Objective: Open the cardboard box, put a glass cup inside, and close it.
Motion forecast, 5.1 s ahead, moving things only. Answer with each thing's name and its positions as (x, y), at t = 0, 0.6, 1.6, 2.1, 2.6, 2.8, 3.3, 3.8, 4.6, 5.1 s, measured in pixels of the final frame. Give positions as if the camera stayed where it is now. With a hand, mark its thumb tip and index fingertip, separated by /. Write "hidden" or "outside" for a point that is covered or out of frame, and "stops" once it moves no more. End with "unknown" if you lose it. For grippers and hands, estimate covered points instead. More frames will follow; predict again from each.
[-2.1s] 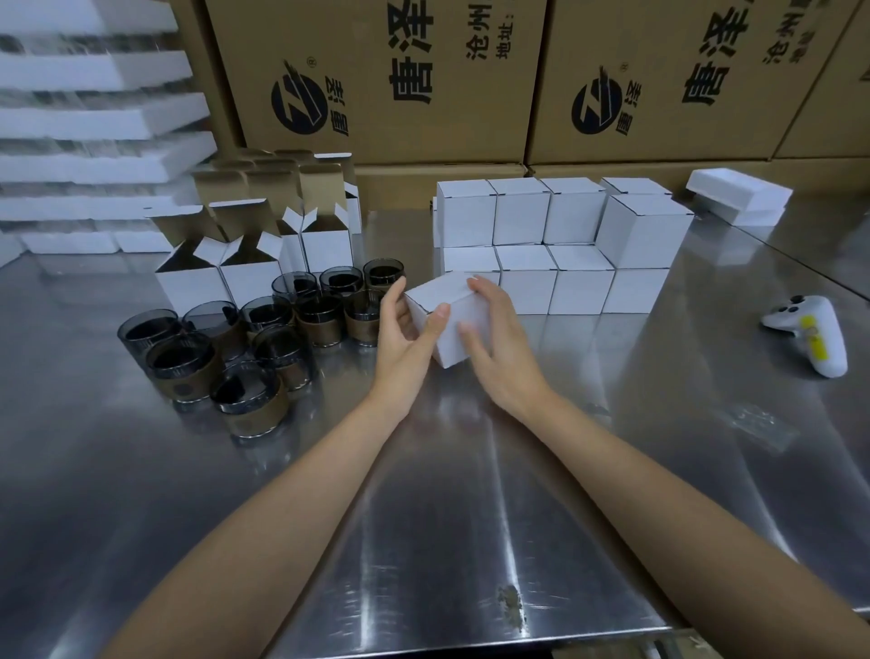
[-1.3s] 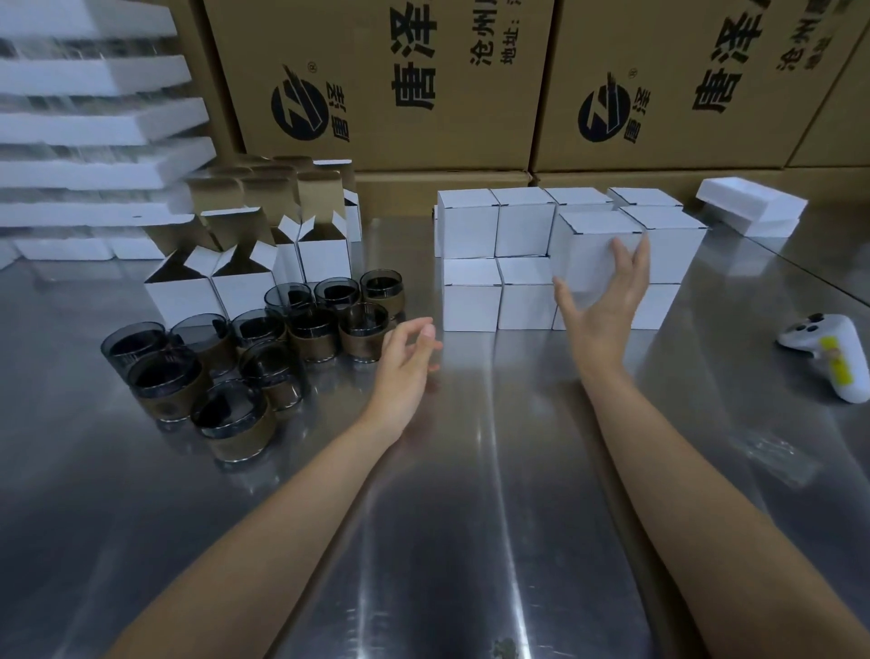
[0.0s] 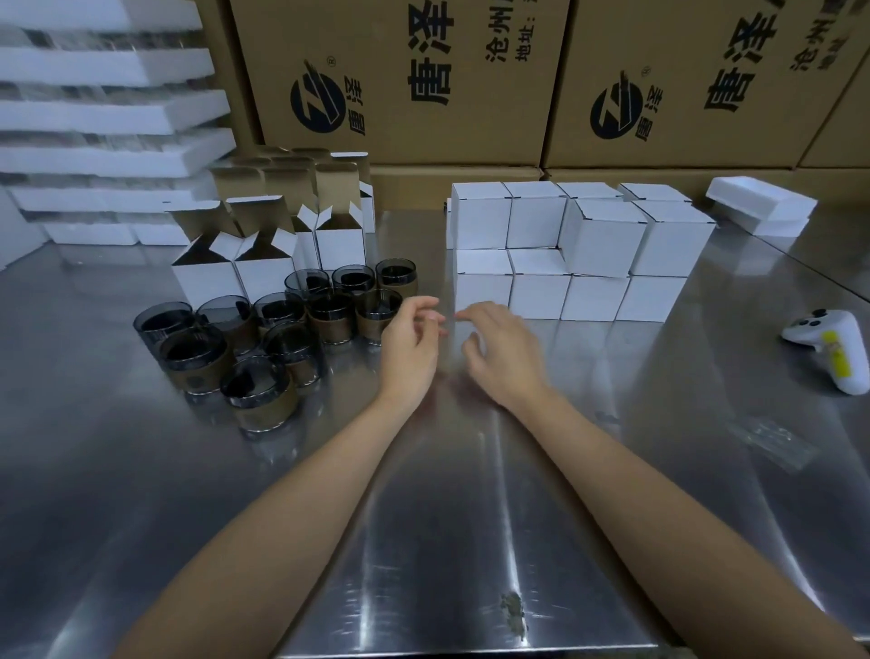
white cardboard box: (340, 240) (339, 232) (434, 212) (471, 338) (467, 335) (468, 329) (469, 334) (480, 334) (495, 335) (483, 342)
smoked glass cup with brown sleeve: (377, 317) (377, 317) (377, 317) (377, 317) (377, 317) (377, 317) (377, 317) (400, 323) (432, 331) (379, 265)
left hand: (429, 314)/(438, 305) (366, 243)/(366, 235) (433, 230)/(442, 208) (466, 313)/(453, 286) (420, 303)/(402, 272) (410, 315)/(419, 294) (417, 319)/(431, 299) (409, 331)/(421, 293) (446, 360)/(397, 286) (412, 274)/(339, 233)
right hand: (475, 336)/(457, 314) (410, 341)/(407, 331) (473, 312)/(457, 306) (550, 308)/(540, 295) (519, 296)/(521, 280) (521, 308)/(508, 295) (470, 334)/(503, 313) (487, 334)/(522, 315) (503, 329)/(538, 316) (493, 342)/(527, 324)

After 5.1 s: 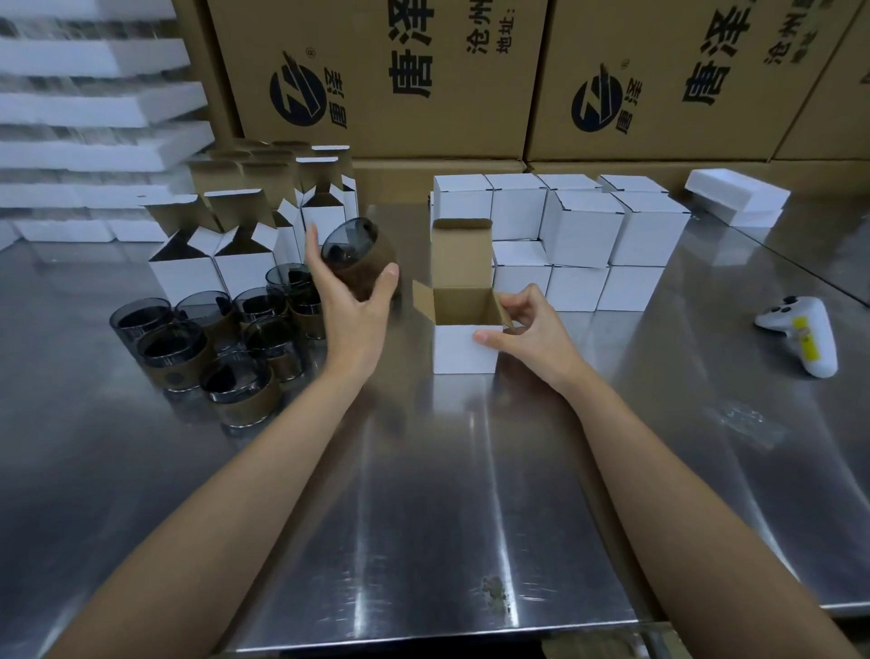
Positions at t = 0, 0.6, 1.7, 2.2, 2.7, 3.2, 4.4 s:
white cardboard box: (465, 333) (457, 336) (448, 331) stops
smoked glass cup with brown sleeve: (359, 257) (454, 294) (443, 310) (443, 310) (443, 310) hidden hidden
left hand: (393, 266)/(318, 226) (463, 307)/(439, 286) (403, 312)/(421, 307) (414, 289)/(424, 294) (422, 309)/(404, 271) (414, 301)/(429, 287) (459, 330)/(437, 291)
right hand: (475, 333)/(509, 315) (456, 330)/(490, 310) (502, 311)/(488, 300) (467, 305)/(465, 296) (468, 308)/(456, 282) (488, 298)/(461, 290) (472, 317)/(465, 290)

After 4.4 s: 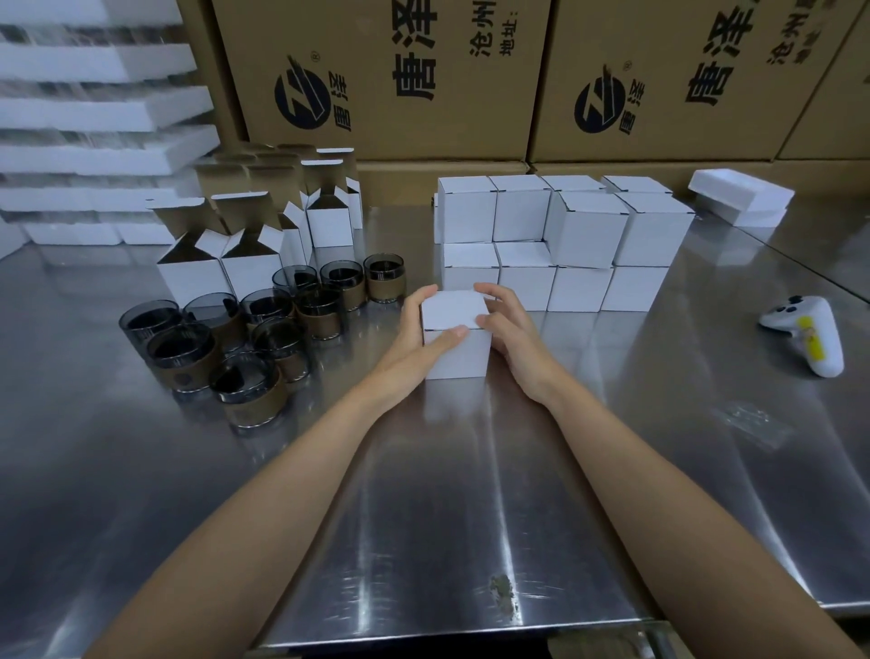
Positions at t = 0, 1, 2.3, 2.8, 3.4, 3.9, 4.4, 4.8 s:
white cardboard box: (455, 334) (516, 227) (526, 226) stops
white cardboard box: (253, 264) (253, 264) (253, 264) (254, 257) (260, 193) (442, 286) (440, 326) (430, 318)
left hand: (464, 330)/(443, 292) (519, 224)/(478, 194) (387, 221)/(393, 206) (292, 255)/(279, 248) (281, 191)/(262, 173) (452, 265)/(443, 245) (430, 290)/(413, 265) (370, 301)/(387, 280)
right hand: (477, 318)/(470, 291) (503, 314)/(482, 314) (463, 319)/(459, 329) (454, 324)/(446, 336) (455, 323)/(444, 335) (437, 315)/(478, 253) (444, 349)/(449, 283) (448, 329)/(465, 278)

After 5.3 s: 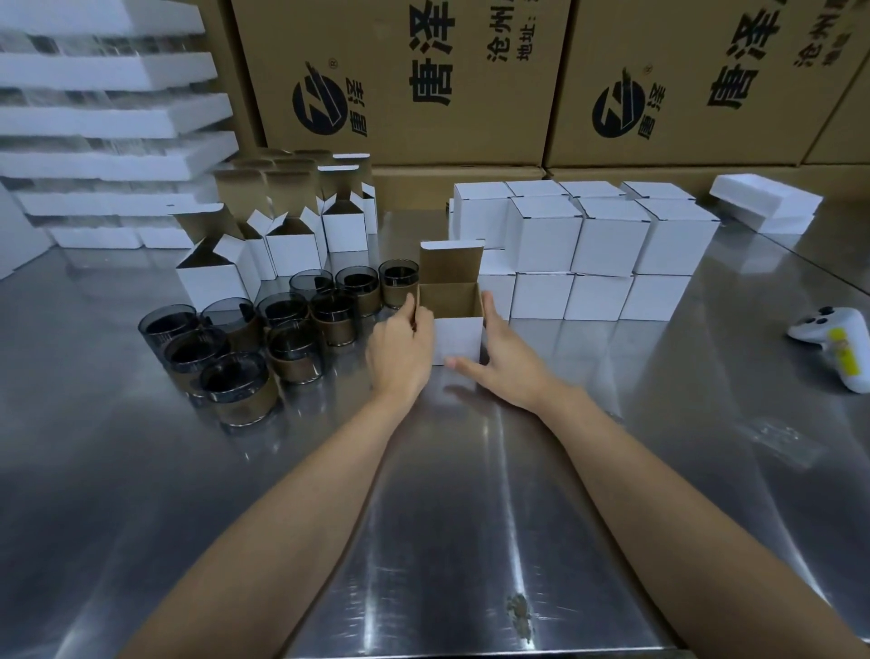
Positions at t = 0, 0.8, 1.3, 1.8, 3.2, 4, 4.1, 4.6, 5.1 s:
white cardboard box: (451, 327) (482, 335) (489, 331) (489, 331) (479, 349) (480, 350) (481, 350) (469, 345) (469, 346)
smoked glass cup with brown sleeve: (400, 283) (406, 279) (423, 305) (412, 292) (475, 302) (482, 320) (482, 320) (469, 322) (469, 322)
left hand: (411, 305)/(407, 287) (418, 311)/(421, 276) (443, 329)/(404, 276) (433, 304)/(379, 267) (477, 324)/(463, 310) (476, 313)/(451, 335) (476, 311)/(452, 331) (398, 298)/(413, 284) (454, 315)/(460, 300)
right hand: (441, 354)/(479, 285) (478, 345)/(511, 307) (484, 340)/(510, 285) (484, 340)/(513, 286) (466, 352)/(495, 272) (467, 350)/(494, 271) (468, 351)/(495, 271) (464, 356)/(491, 270) (471, 343)/(489, 273)

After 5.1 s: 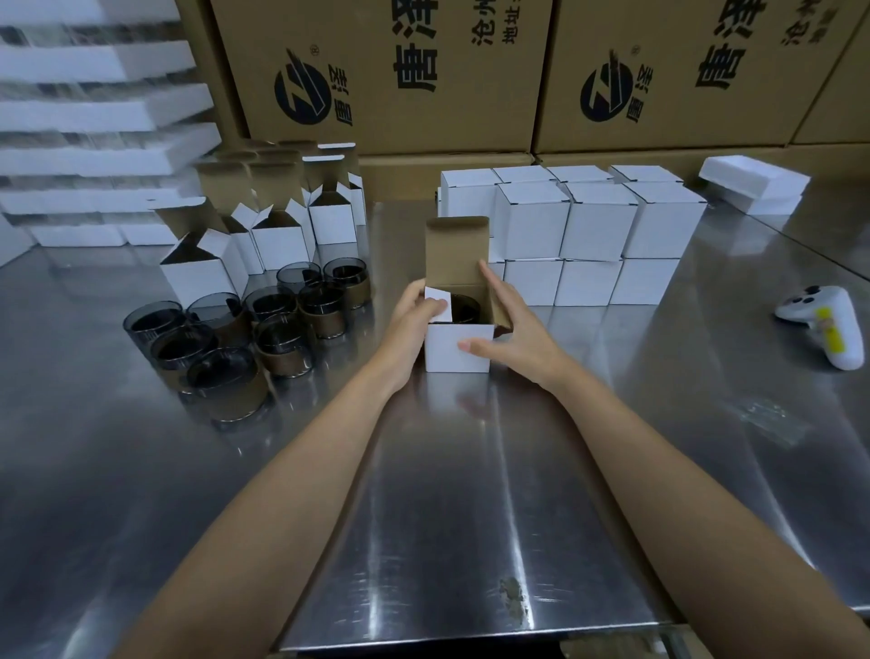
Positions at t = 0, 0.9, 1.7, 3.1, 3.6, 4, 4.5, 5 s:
white cardboard box: (458, 334) (459, 332) (460, 331) (457, 337) (455, 335) (455, 332) (457, 328) (467, 212)
left hand: (443, 305)/(449, 289) (441, 307)/(446, 284) (439, 298)/(453, 290) (445, 278)/(455, 285) (438, 291)/(454, 292) (442, 306)/(460, 288) (464, 341)/(456, 284) (484, 222)/(427, 190)
right hand: (461, 332)/(478, 261) (472, 312)/(451, 287) (480, 300)/(471, 290) (460, 297)/(468, 296) (456, 310)/(464, 300) (460, 321)/(463, 307) (476, 312)/(470, 294) (494, 299)/(479, 291)

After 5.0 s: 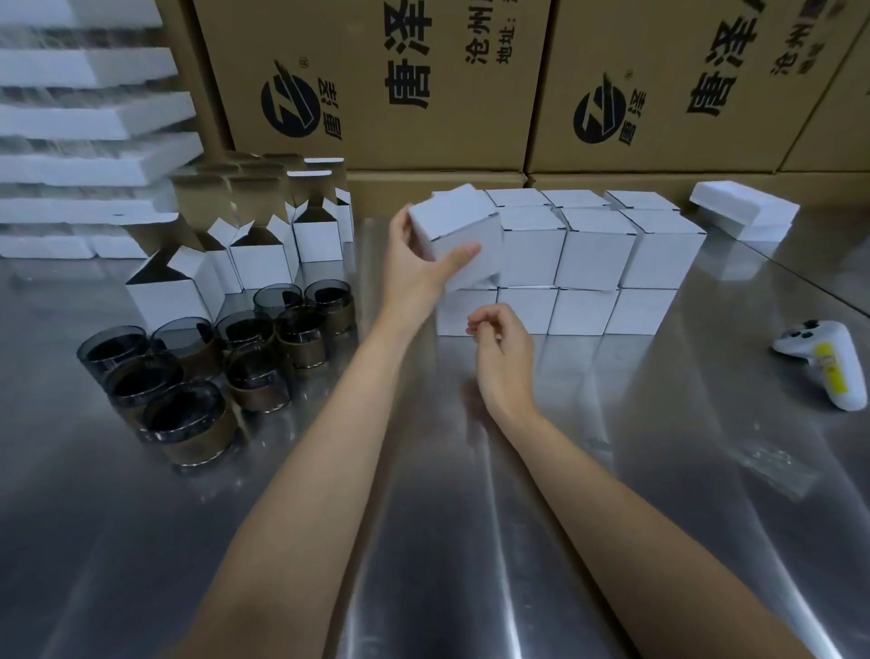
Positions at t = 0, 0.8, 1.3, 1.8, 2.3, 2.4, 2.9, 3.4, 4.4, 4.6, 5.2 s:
white cardboard box: (177, 292) (177, 292) (177, 292) (177, 292) (177, 292) (158, 293) (195, 258) (394, 295) (436, 367) (443, 363) (440, 362)
left hand: (476, 249)/(417, 213) (467, 281)/(428, 238) (405, 304)/(425, 307) (432, 328)/(451, 346) (231, 231)/(199, 234) (215, 254)/(173, 244) (157, 240)/(167, 237) (427, 312)/(445, 293) (374, 326)/(374, 305) (375, 338)/(388, 315) (412, 335)/(413, 329)
right hand: (486, 329)/(470, 321) (470, 337)/(451, 338) (471, 337)/(450, 338) (445, 332)/(419, 338) (436, 338)/(412, 343) (435, 339)/(411, 344) (434, 337)/(411, 346) (470, 321)/(450, 305) (474, 327)/(468, 323) (486, 325)/(483, 320) (443, 352)/(472, 303)

